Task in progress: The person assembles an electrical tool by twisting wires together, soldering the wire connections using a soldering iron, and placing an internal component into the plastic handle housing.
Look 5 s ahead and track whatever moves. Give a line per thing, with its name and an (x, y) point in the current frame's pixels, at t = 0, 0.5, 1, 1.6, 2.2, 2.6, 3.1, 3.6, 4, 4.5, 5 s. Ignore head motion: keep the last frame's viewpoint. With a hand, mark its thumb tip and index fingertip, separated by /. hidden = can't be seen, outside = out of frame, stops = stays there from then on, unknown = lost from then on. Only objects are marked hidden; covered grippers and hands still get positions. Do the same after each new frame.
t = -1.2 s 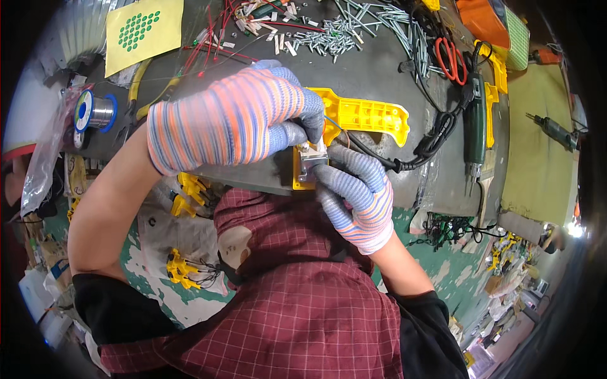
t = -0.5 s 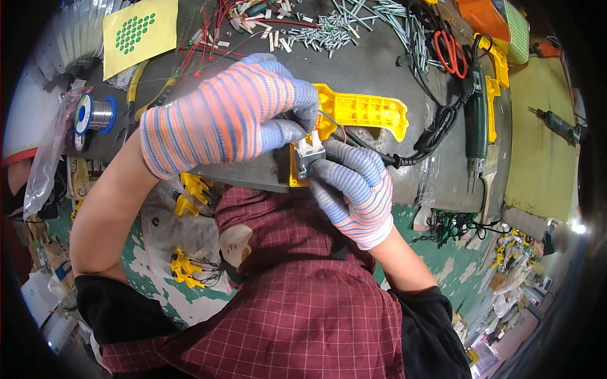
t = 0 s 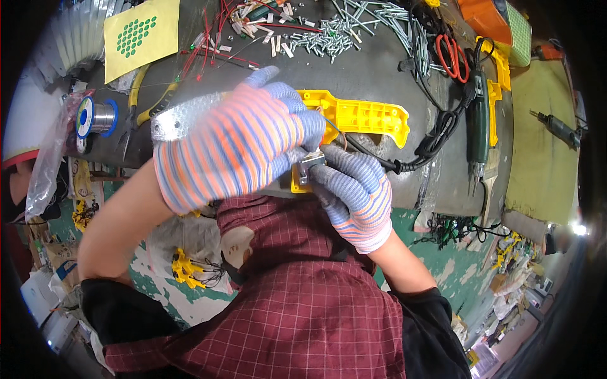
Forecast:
yellow tool housing with metal plate: (328, 112) (310, 116) (314, 120) (311, 123) (310, 124) (313, 106) (302, 101) (305, 102) (307, 101) (314, 94) (314, 93)
small metal switch component: (309, 165) (310, 156) (313, 171) (311, 178) (310, 175) (319, 158) (310, 151) (312, 152) (311, 153) (324, 139) (325, 136)
black power cord with plug: (435, 136) (444, 132) (445, 138) (453, 134) (433, 137) (469, 53) outside outside stops
left hand: (301, 151)/(305, 140) (304, 184)/(309, 160) (296, 192)/(317, 159) (310, 204)/(312, 164) (309, 195)/(306, 172) (269, 162)/(315, 156) (273, 147)/(317, 147) (274, 148)/(312, 146) (267, 143)/(312, 145) (253, 129)/(318, 127) (251, 126)/(316, 122)
right hand: (318, 188)/(316, 167) (329, 162)/(342, 148) (333, 163)/(339, 154) (322, 169)/(333, 157) (457, 99)/(477, 85) unknown

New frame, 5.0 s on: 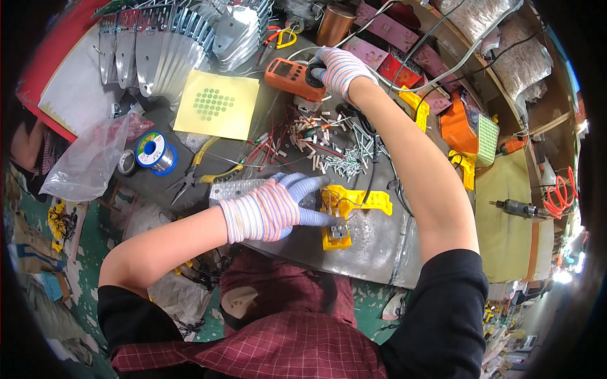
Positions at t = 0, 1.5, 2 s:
black power cord with plug: (368, 128) (373, 152) (370, 166)
left hand: (289, 214)/(335, 221) (302, 235)/(328, 232) (335, 251)/(336, 231)

